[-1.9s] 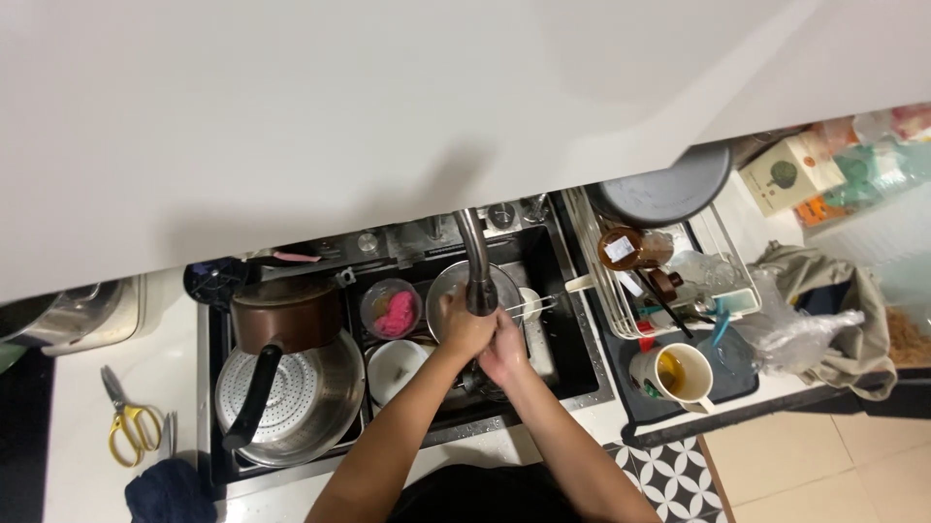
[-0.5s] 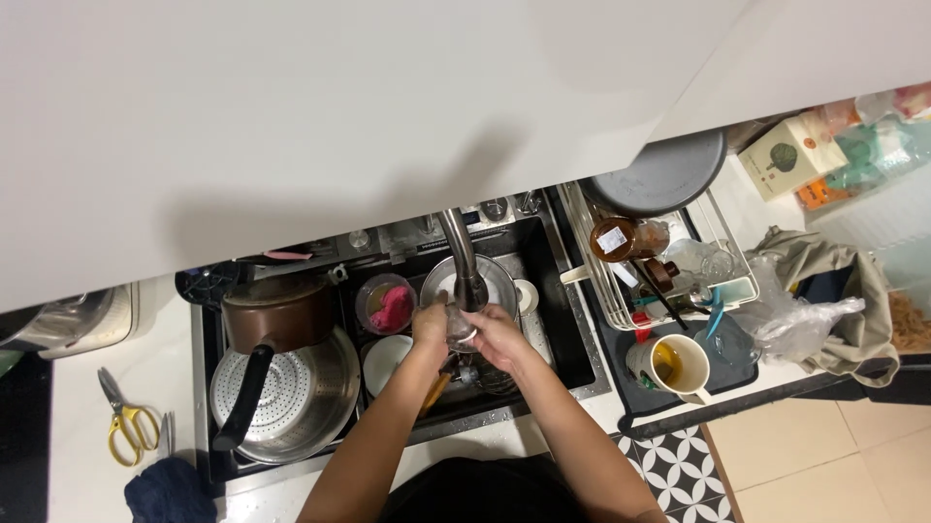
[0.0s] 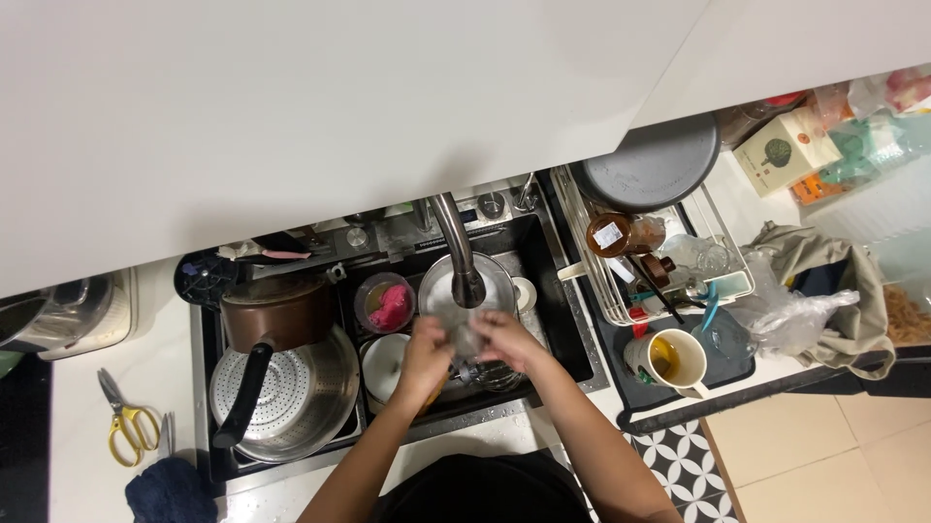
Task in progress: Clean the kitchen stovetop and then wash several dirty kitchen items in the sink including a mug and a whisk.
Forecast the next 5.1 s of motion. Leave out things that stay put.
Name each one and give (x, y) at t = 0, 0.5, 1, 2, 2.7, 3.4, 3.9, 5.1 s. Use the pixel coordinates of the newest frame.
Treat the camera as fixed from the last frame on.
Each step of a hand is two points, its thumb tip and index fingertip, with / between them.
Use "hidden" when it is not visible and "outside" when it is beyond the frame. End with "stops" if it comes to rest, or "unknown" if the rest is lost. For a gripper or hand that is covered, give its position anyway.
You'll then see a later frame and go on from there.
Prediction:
small metal mesh strainer: (464, 337) (461, 347) (456, 377) (726, 278) stops
pink dish cloth: (388, 305) (388, 305) (388, 305) (388, 305) (380, 284) (376, 272) (406, 329) (416, 334)
thin metal spoon: hidden hidden hidden hidden hidden (478, 340) (440, 337) (473, 385)
left hand: (449, 344)/(447, 326) (420, 379)/(414, 373) (396, 401)/(399, 387) (451, 285)/(458, 279) (385, 285)/(383, 294) (375, 279)/(363, 268) (408, 311)/(410, 305) (434, 344)/(432, 326)
right hand: (468, 321)/(468, 327) (480, 315)/(449, 344) (464, 334)/(448, 353) (685, 285)/(703, 284) (512, 329)/(513, 331) (482, 342)/(469, 352) (440, 336)/(440, 353) (438, 353)/(438, 360)

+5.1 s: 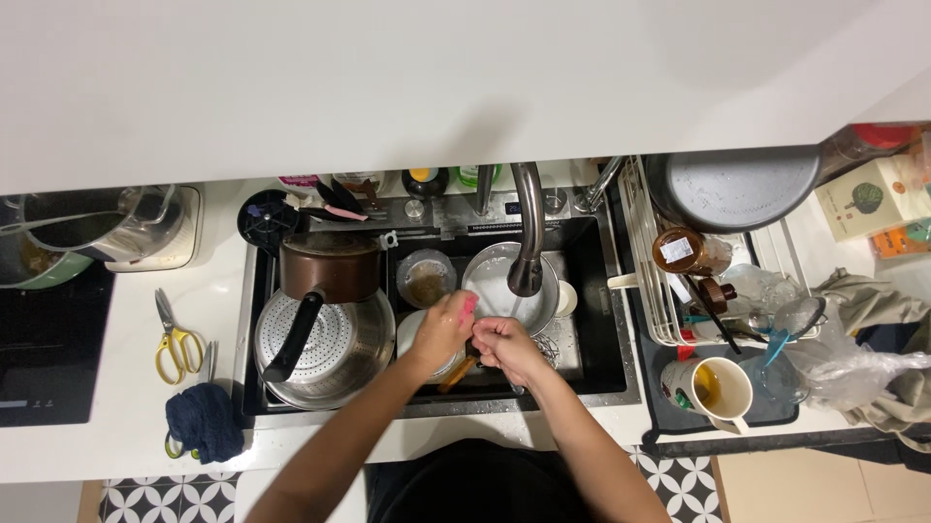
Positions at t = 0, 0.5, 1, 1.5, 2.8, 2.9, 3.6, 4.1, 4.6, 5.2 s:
pink dish cloth: (467, 307) (473, 317) (479, 324) (482, 321) (462, 284) (471, 289) (431, 270) stops
thin metal spoon: (503, 370) (512, 381) (514, 380) (518, 381) (499, 384) (500, 381) (533, 363) (517, 355) (509, 346) (569, 292)
left hand: (475, 322)/(478, 305) (474, 331)/(475, 319) (477, 324)/(481, 309) (476, 334)/(484, 317) (466, 285)/(469, 291) (468, 290)/(469, 289) (530, 295)/(521, 295) (547, 296)/(536, 287) (512, 283)/(513, 279) (512, 289)/(519, 297)
right hand: (477, 332)/(475, 339) (478, 336)/(474, 346) (483, 342)/(483, 344) (485, 339)/(483, 348) (477, 336)/(466, 327) (475, 342)/(463, 332) (522, 311)/(523, 319) (528, 284)/(509, 281) (510, 295)/(509, 285) (578, 287)/(576, 268)

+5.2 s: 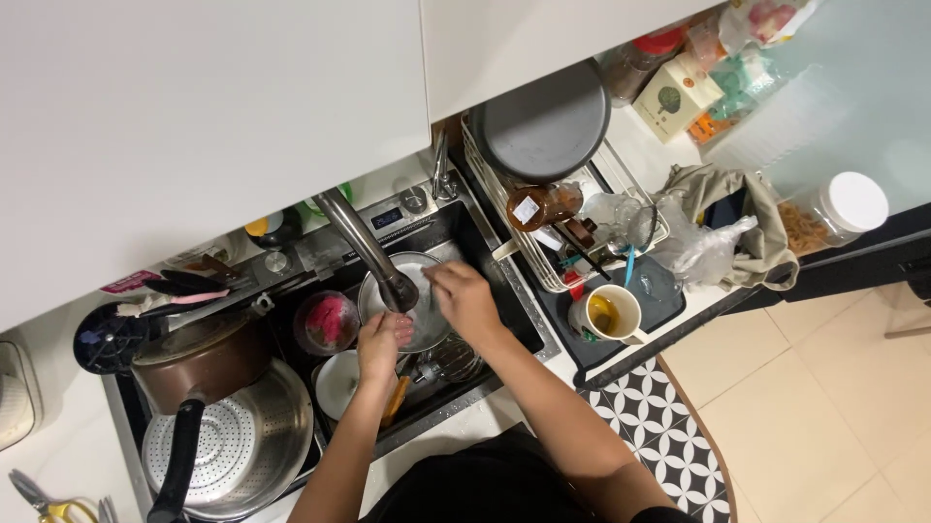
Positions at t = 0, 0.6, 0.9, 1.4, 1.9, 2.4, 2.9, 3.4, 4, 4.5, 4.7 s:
pink dish cloth: (326, 320) (326, 320) (326, 320) (325, 332) (308, 348) (385, 335) (409, 368) (403, 367) (405, 354) (418, 346) (414, 345)
thin metal spoon: (431, 296) (659, 235) hidden hidden hidden hidden hidden hidden hidden hidden hidden
small white cup: (447, 292) (447, 292) (447, 292) (478, 303) (455, 348) (394, 340) (411, 359) (400, 344) (426, 346) (425, 346) (431, 355)
left hand: (394, 312)/(406, 316) (397, 277)/(403, 285) (418, 312)/(414, 304) (347, 349)/(335, 338) (331, 356)/(323, 352) (377, 331)/(371, 327) (387, 405)/(406, 390) (413, 389)/(420, 361) (435, 370)/(422, 335) (433, 358)/(427, 342) (433, 348)/(423, 345)
right hand: (438, 287)/(425, 271) (710, 234)/(702, 216) (646, 273)/(646, 251) (483, 322)/(478, 320) (450, 341)/(467, 335) (377, 380)/(381, 322) (419, 402)/(372, 341) (407, 375)/(377, 315) (418, 341)/(409, 330) (426, 325)/(407, 347) (429, 333)/(407, 345)

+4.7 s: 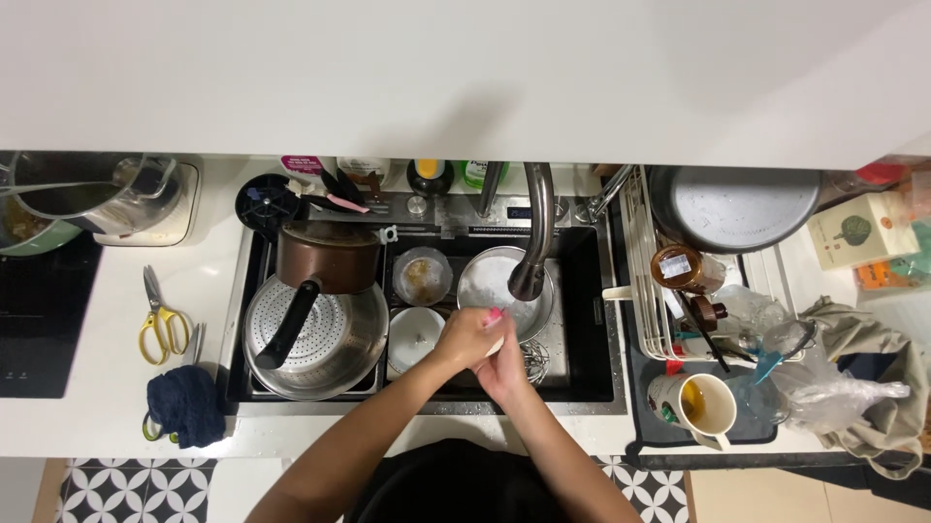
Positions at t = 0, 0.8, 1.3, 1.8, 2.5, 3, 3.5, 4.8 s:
small white cup: (495, 333) (492, 317) (497, 317) (497, 338) (508, 314) (505, 313) (500, 305) (501, 319)
left hand: (507, 326)/(497, 320) (506, 339)/(503, 310) (509, 357)/(512, 327) (460, 353)/(491, 340) (483, 348)/(502, 335) (491, 342)/(507, 328) (490, 327)/(506, 312) (509, 326)/(504, 309)
right hand: (508, 313)/(485, 312) (512, 297)/(486, 305) (515, 297)/(488, 308) (500, 314)/(480, 350) (520, 285)/(503, 303) (505, 287)/(494, 308) (515, 291)/(504, 284) (513, 307)/(491, 302)

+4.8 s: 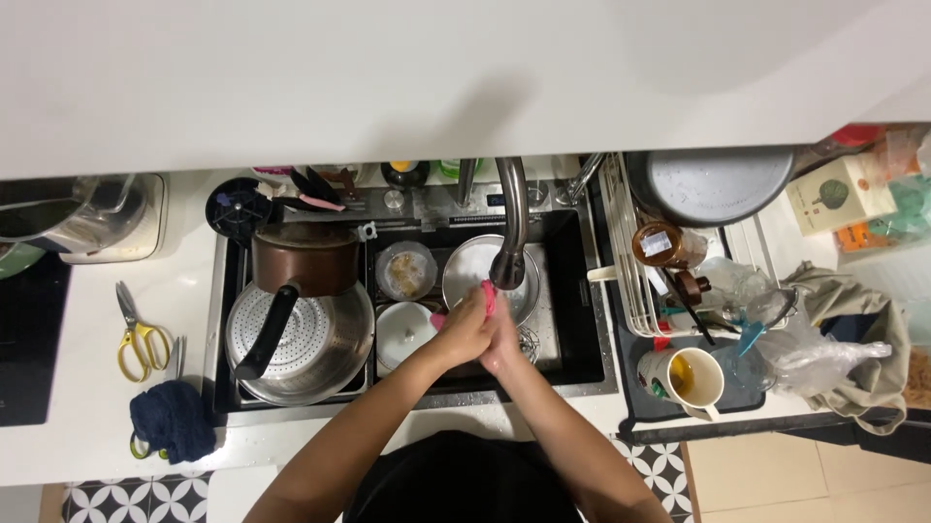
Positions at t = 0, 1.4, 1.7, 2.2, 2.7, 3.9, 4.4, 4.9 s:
pink dish cloth: (484, 299) (514, 296) (515, 294) (491, 318) (399, 266) (399, 266) (399, 266) (385, 275)
small white cup: (487, 308) hidden hidden (502, 303) (487, 297) (467, 295) (496, 300) (512, 295)
left hand: (496, 316)/(490, 299) (520, 309)/(514, 293) (519, 307)/(519, 286) (499, 327)/(500, 316) (475, 299)/(469, 265) (464, 278)/(474, 274) (500, 289)/(486, 265) (395, 280)/(393, 263)
right hand: (498, 295)/(475, 292) (519, 284)/(495, 286) (517, 275)/(486, 282) (494, 274)/(473, 283) (501, 269)/(477, 272) (468, 281)/(475, 262) (517, 271)/(491, 274) (499, 293)/(520, 276)

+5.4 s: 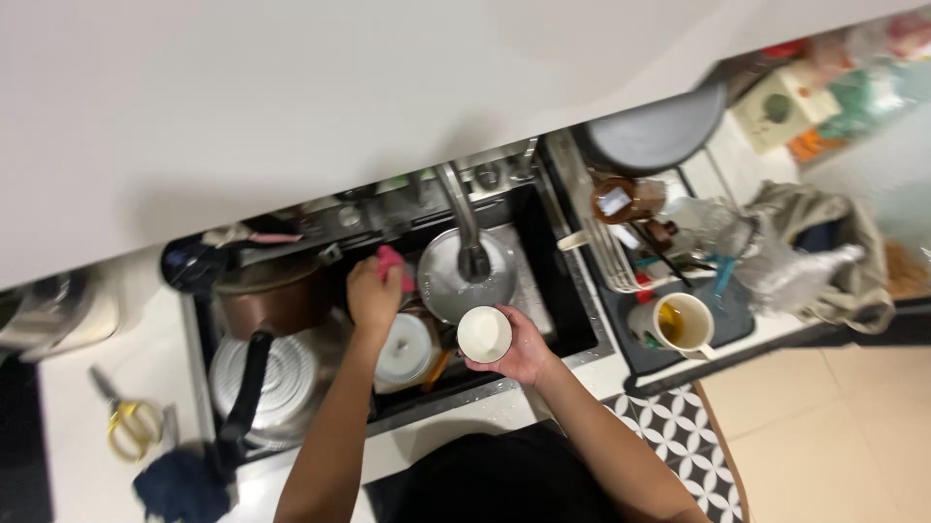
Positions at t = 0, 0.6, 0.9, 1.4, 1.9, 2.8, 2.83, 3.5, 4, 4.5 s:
pink dish cloth: (390, 264) (465, 322) (477, 352) (486, 333) (467, 323) (480, 325) (476, 321) (490, 322) (398, 284) (394, 293)
small white cup: (484, 334) (464, 325) (472, 341) (481, 325) (479, 331) (484, 333) (484, 330) (481, 336) (498, 293) (511, 306)
left hand: (394, 270)/(383, 269) (466, 325)/(462, 322) (478, 353)/(475, 350) (483, 332)/(484, 325) (466, 314)/(442, 298) (472, 322)/(472, 304) (472, 320)/(467, 300) (473, 321)/(480, 303) (437, 295)/(405, 290) (522, 337)/(516, 315)
right hand: (497, 304)/(468, 316) (473, 298)/(452, 308) (465, 313)/(447, 332) (490, 300)/(470, 309) (482, 299)/(457, 309) (480, 302)/(461, 321) (480, 297)/(461, 316) (483, 290)/(455, 323) (517, 266)/(489, 281) (516, 281)/(486, 299)

